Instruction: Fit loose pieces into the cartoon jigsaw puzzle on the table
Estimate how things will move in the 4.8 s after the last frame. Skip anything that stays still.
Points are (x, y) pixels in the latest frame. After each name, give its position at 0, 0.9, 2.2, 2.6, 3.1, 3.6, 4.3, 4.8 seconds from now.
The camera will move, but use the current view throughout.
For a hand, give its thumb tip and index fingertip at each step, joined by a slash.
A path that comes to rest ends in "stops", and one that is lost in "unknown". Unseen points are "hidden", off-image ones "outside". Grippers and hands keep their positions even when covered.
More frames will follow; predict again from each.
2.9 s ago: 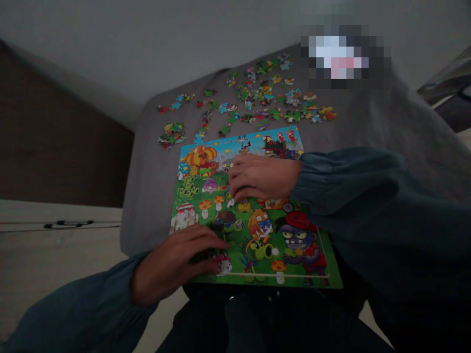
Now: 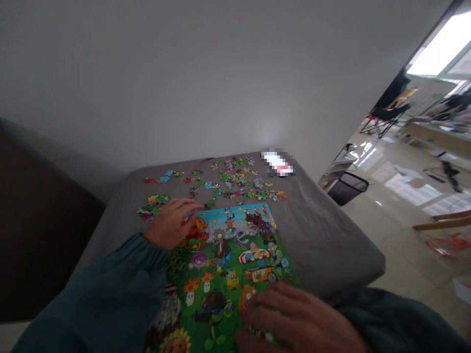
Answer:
yellow sunflower-petal puzzle piece: (153, 200) hidden (155, 197) (218, 224) (215, 223) (208, 214) stops
left hand: (196, 212)/(202, 208) (161, 203)/(161, 197) (158, 192)/(153, 191) (218, 228)/(215, 221) (217, 224)/(213, 222) (210, 212)/(207, 207) (211, 214)/(209, 214) (211, 213)/(210, 214)
right hand: (250, 320)/(242, 302) (244, 202)/(238, 200) (245, 195)/(238, 191) (220, 230)/(214, 221) (220, 232)/(214, 222) (264, 175)/(259, 170) (254, 179)/(251, 177) (246, 170)/(241, 166)

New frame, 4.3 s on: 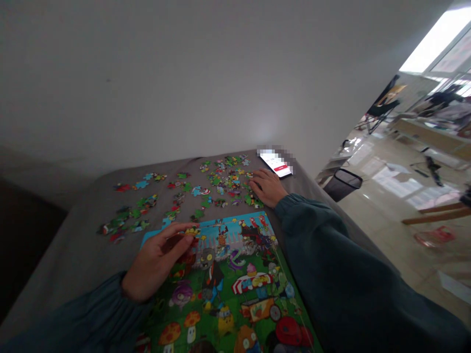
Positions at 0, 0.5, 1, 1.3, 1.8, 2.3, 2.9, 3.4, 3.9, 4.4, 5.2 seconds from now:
yellow sunflower-petal puzzle piece: (191, 233) (193, 232) (181, 228) (197, 245) (200, 254) (198, 252) (199, 253) (200, 250) (200, 251) (185, 241) (161, 226)
orange sunflower-face puzzle piece: (280, 201) (280, 201) (280, 201) (280, 201) (280, 201) (280, 201) (280, 201) (280, 201) (281, 197) (277, 187) (269, 192)
green patterned puzzle piece: hidden hidden (249, 183) (205, 256) (210, 264) (207, 259) (208, 261) (207, 256) (208, 256) (203, 249) hidden
left hand: (198, 236)/(197, 231) (198, 234)/(198, 231) (188, 231)/(186, 220) (195, 253)/(207, 253) (206, 268)/(210, 270) (203, 266)/(210, 265) (208, 267)/(214, 269) (203, 260)/(199, 265) (205, 259)/(199, 261) (203, 256)/(198, 270) (160, 224)/(165, 222)
right hand: (250, 183)/(247, 180) (241, 173)/(235, 167) (243, 187)/(239, 183) (213, 257)/(204, 249) (212, 274)/(201, 262) (212, 275)/(198, 259) (212, 275)/(196, 259) (275, 192)/(274, 193) (279, 202)/(278, 195) (276, 189)/(270, 186) (268, 195)/(262, 191)

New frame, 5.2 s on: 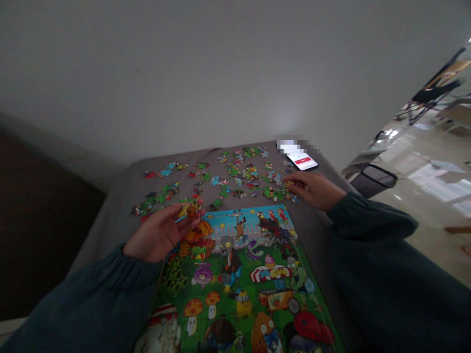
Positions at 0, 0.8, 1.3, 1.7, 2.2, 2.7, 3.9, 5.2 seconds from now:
yellow sunflower-petal puzzle piece: (184, 210) (212, 239) (215, 239) (211, 233) (220, 238) (221, 238) (226, 241) (224, 244)
orange sunflower-face puzzle piece: (290, 183) (234, 242) (235, 243) (229, 240) (232, 240) (233, 241) (237, 241) (234, 244)
left hand: (183, 208)/(188, 206) (215, 234)/(217, 236) (218, 235)/(218, 236) (215, 231)/(214, 232) (221, 232)/(221, 234) (222, 232)/(222, 235) (235, 252)/(240, 255) (235, 258)/(242, 254)
right hand: (289, 187)/(282, 182) (242, 238)/(236, 229) (241, 236)/(232, 232) (243, 248)/(233, 226) (242, 248)/(234, 227) (243, 248)/(234, 227) (241, 244)/(232, 227) (239, 253)/(236, 254)

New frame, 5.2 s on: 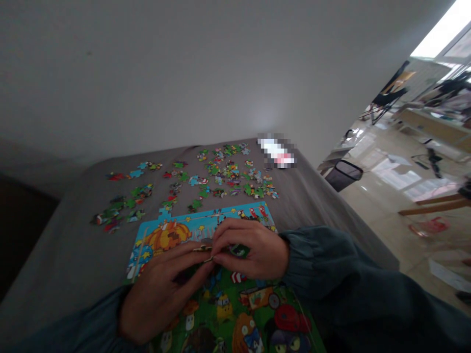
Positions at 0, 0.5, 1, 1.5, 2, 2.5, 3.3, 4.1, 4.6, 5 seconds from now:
yellow sunflower-petal puzzle piece: (202, 249) (202, 239) hidden hidden hidden hidden hidden (189, 238) (190, 240) (195, 243)
orange sunflower-face puzzle piece: (211, 249) (217, 238) (204, 231) (203, 230) (216, 247) (220, 251) (219, 254) (207, 237) (210, 240) (214, 246)
green patterned puzzle piece: (216, 258) (236, 203) hidden hidden hidden hidden hidden hidden hidden hidden
green puzzle piece with yellow petals: hidden hidden hidden (232, 152) (209, 234) (204, 236) (201, 238) (213, 225) (209, 229) (207, 232)
left hand: (213, 263)/(221, 258) (209, 254)/(218, 249) (194, 238)/(204, 236) (193, 237)/(204, 234) (207, 254)/(219, 253) (209, 257)/(222, 255) (207, 260)/(218, 260) (202, 239)/(175, 202) (206, 245)/(201, 220) (210, 251)/(208, 225)
right hand: (216, 258)/(214, 260) (235, 205)/(237, 206) (235, 146)/(234, 148) (233, 158)/(234, 156) (212, 235)/(209, 230) (208, 237)/(204, 232) (204, 240)/(202, 235) (214, 227)/(212, 223) (212, 231)/(209, 226) (209, 233)/(207, 229)

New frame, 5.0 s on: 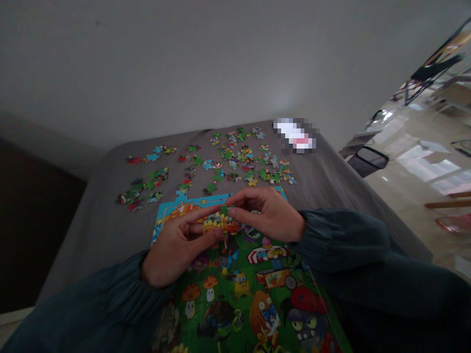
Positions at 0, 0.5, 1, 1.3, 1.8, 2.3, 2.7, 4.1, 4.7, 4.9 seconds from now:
yellow sunflower-petal puzzle piece: (211, 224) (211, 220) (210, 223) (200, 215) (201, 217) (206, 221) (201, 216) (205, 226) stops
orange sunflower-face puzzle piece: (230, 227) (228, 222) (229, 225) (220, 215) (214, 216) (220, 216) (218, 213) (224, 223) stops
green puzzle piece with yellow petals: (224, 213) (225, 211) (224, 213) (226, 209) (225, 217) (223, 222) (223, 221) (227, 212) stops
left hand: (227, 231)/(223, 207) (221, 221)/(224, 206) (223, 226)/(222, 206) (215, 216)/(213, 201) (211, 211)/(222, 205) (222, 222)/(222, 207) (217, 216)/(216, 200) (225, 226)/(224, 221) stops
right hand: (226, 214)/(223, 210) (228, 213)/(224, 209) (228, 213)/(224, 210) (230, 210)/(224, 204) (227, 217)/(226, 218) (227, 221)/(225, 223) (225, 222)/(222, 217) (229, 213)/(227, 207) stops

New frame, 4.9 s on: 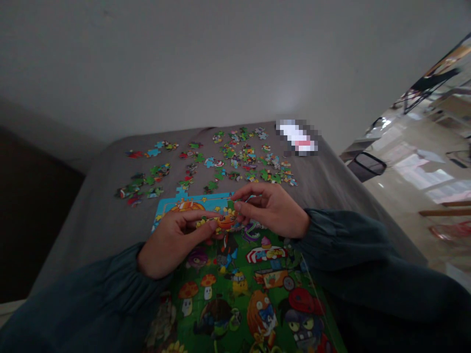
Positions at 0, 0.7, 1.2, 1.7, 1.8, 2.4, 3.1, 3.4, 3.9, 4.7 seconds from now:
yellow sunflower-petal puzzle piece: (206, 224) (202, 216) (192, 269) outside outside outside outside outside outside outside
orange sunflower-face puzzle piece: (224, 223) (220, 217) (212, 280) outside outside outside outside outside outside outside
green puzzle piece with yellow petals: (230, 208) (234, 207) (236, 206) (234, 210) (236, 210) (213, 345) hidden hidden hidden hidden
left hand: (226, 224)/(224, 220) (220, 222)/(213, 213) (208, 273)/(198, 276) outside outside outside outside outside outside outside
right hand: (233, 209)/(231, 204) (234, 209)/(234, 202) (238, 207)/(236, 202) (238, 210)/(234, 206) (238, 211)/(234, 206) (217, 343)/(209, 320) outside/(188, 349) outside outside outside

